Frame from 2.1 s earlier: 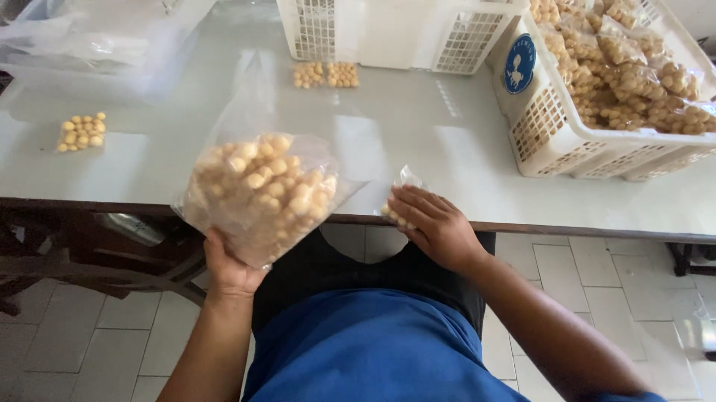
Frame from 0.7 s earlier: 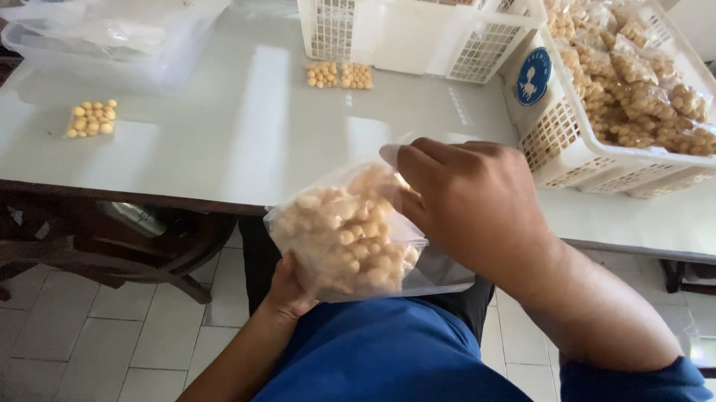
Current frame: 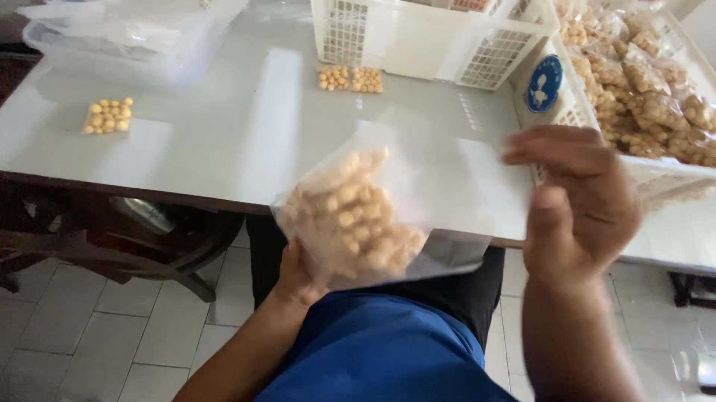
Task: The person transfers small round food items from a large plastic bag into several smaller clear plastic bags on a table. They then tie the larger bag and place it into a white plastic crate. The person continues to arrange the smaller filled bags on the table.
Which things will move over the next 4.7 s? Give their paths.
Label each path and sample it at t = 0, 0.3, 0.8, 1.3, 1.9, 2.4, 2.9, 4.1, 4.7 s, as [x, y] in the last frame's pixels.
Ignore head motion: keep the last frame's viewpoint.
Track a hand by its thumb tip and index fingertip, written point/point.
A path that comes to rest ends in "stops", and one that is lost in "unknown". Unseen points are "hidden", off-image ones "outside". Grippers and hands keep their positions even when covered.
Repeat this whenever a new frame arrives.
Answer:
large clear bag of snack packets: [351, 218] [425, 157] [458, 85] [413, 65] outside [432, 39] [425, 55] stops
small packet of round snacks: [367, 80] [367, 80] [367, 80] [367, 80] [367, 80] [367, 80] [367, 80] outside hidden
left hand: [296, 238]/[332, 213] [433, 189]/[438, 160] [424, 147]/[409, 61] [408, 91]/[389, 28] outside outside [355, 66]/[360, 43] outside outside/[447, 3]
right hand: [542, 189]/[528, 163] [403, 217]/[427, 179] [444, 117]/[471, 76] [416, 96]/[438, 26] [454, 16]/outside [465, 2]/outside outside outside outside

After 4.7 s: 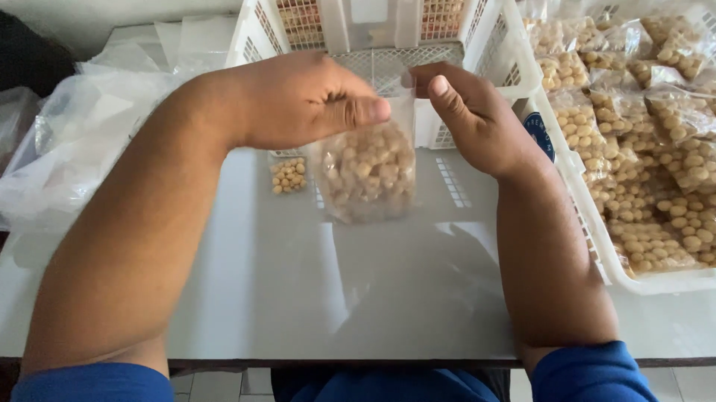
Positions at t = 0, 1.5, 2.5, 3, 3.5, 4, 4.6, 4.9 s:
large clear bag of snack packets: [365, 165] [361, 159] [364, 169] [365, 176] [363, 181] [364, 171] [358, 190] [368, 217]
left hand: [388, 111]/[350, 143] [305, 198]/[301, 181] [389, 117]/[386, 126] [348, 177]/[316, 165] [357, 189]/[347, 167] [312, 163]/[313, 165] [293, 163]/[279, 159] [332, 239]/[322, 140]
right hand: [434, 82]/[404, 82] [396, 159]/[391, 70] [439, 91]/[399, 57] [360, 165]/[367, 141] [358, 184]/[372, 163] [388, 149]/[401, 129] [403, 183]/[416, 182] [402, 240]/[419, 231]

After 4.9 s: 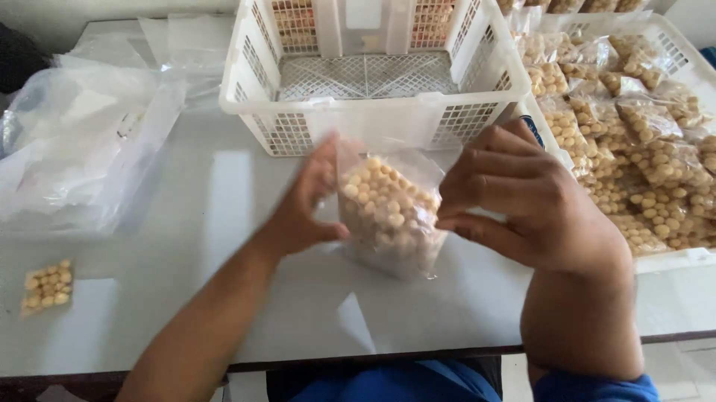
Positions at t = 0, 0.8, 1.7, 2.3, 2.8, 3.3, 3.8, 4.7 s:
large clear bag of snack packets: [390, 212] [400, 224] [445, 78] [466, 8] [456, 19] [445, 32] [456, 37] [456, 37]
left hand: [345, 236]/[331, 140] [378, 270]/[383, 214] [342, 223]/[342, 166] [355, 214]/[355, 175] [353, 211]/[356, 179] [354, 208]/[361, 182] [304, 158]/[306, 145] [327, 196]/[334, 181]
right hand: [433, 231]/[446, 222] [430, 255]/[422, 201] unknown

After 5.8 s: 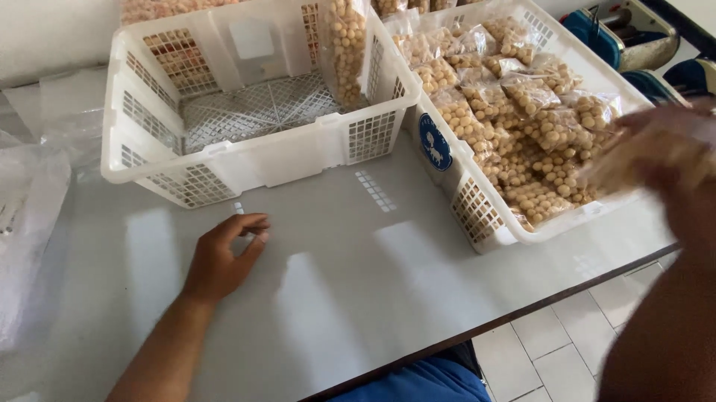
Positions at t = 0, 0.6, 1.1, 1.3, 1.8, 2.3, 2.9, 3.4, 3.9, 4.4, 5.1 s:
small packet of round snacks: hidden [287, 245] [256, 238] [234, 226] [213, 219] [199, 221] stops
small packet of round snacks: hidden [345, 247] [341, 242] [301, 235] [247, 210] stops
left hand: [265, 239]/[267, 223] [306, 260]/[295, 247] [260, 254]/[267, 236] [236, 237]/[247, 223] [224, 234]/[227, 224] [251, 239]/[257, 228] [245, 233]/[248, 215] [240, 230]/[240, 209] [248, 229]/[249, 208] [297, 248]/[293, 226] [288, 251]/[286, 219]
right hand: [685, 162]/[649, 174] [339, 255]/[335, 217] [356, 261]/[347, 239] [311, 273]/[303, 227] [265, 250]/[261, 224] [341, 264]/[325, 239] [529, 148]/[567, 111] [546, 142]/[562, 133] [316, 217]/[316, 196] [325, 227]/[328, 192] [426, 166]/[419, 139]

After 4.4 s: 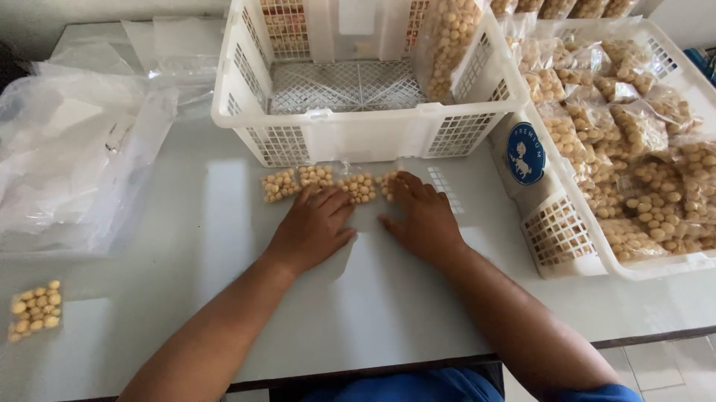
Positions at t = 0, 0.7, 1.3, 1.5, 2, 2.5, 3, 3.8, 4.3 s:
small packet of round snacks: hidden hidden outside [662, 196] [425, 179] stops
left hand: [353, 231]/[353, 209] [345, 232]/[349, 201] [342, 229]/[348, 198] [338, 226]/[343, 197] [336, 222]/[338, 193] [333, 220]/[336, 191] [331, 219]/[333, 190] [329, 222]/[333, 194] [336, 223]/[340, 194]
right hand: [384, 217]/[393, 184] [521, 181]/[524, 151] outside [628, 212]/[673, 182] [421, 207]/[436, 179] [493, 254]/[477, 237] [678, 184]/outside [702, 172]/outside [669, 239]/[665, 174]

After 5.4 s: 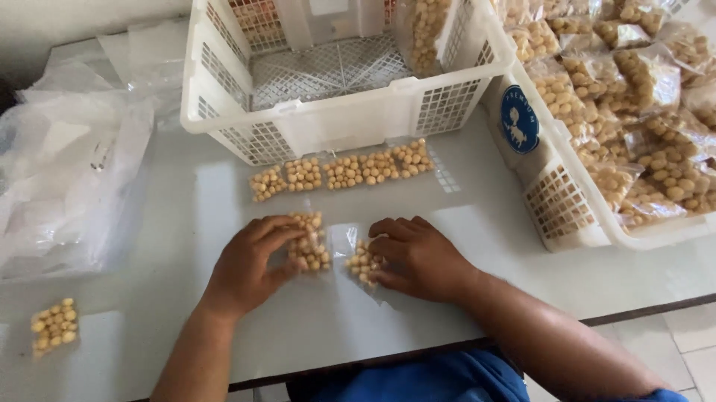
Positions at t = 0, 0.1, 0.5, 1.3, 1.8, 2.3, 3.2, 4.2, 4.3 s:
small packet of round snacks: [304, 226] [302, 224] [283, 218] [250, 217] [254, 221] stops
small packet of round snacks: [312, 256] [312, 256] [312, 256] [301, 215] [295, 212] stops
small packet of round snacks: [362, 261] [363, 258] [360, 258] [340, 218] [342, 211] stops
small packet of round snacks: hidden hidden hidden hidden hidden hidden hidden [501, 165] [436, 203]
left hand: [307, 257]/[304, 231] [304, 253]/[301, 230] [273, 234]/[275, 219] [300, 239]/[299, 216] [329, 259]/[336, 230] [332, 260]/[336, 226] [322, 253]/[319, 221] [360, 277]/[372, 244] [378, 285]/[387, 246]
right hand: [371, 269]/[377, 255] [371, 277]/[372, 255] [374, 262]/[374, 251] [369, 256]/[357, 238] [395, 264]/[378, 240] [589, 174]/[620, 173] [476, 197]/[466, 180] [523, 229]/[529, 201] [445, 251]/[438, 219]

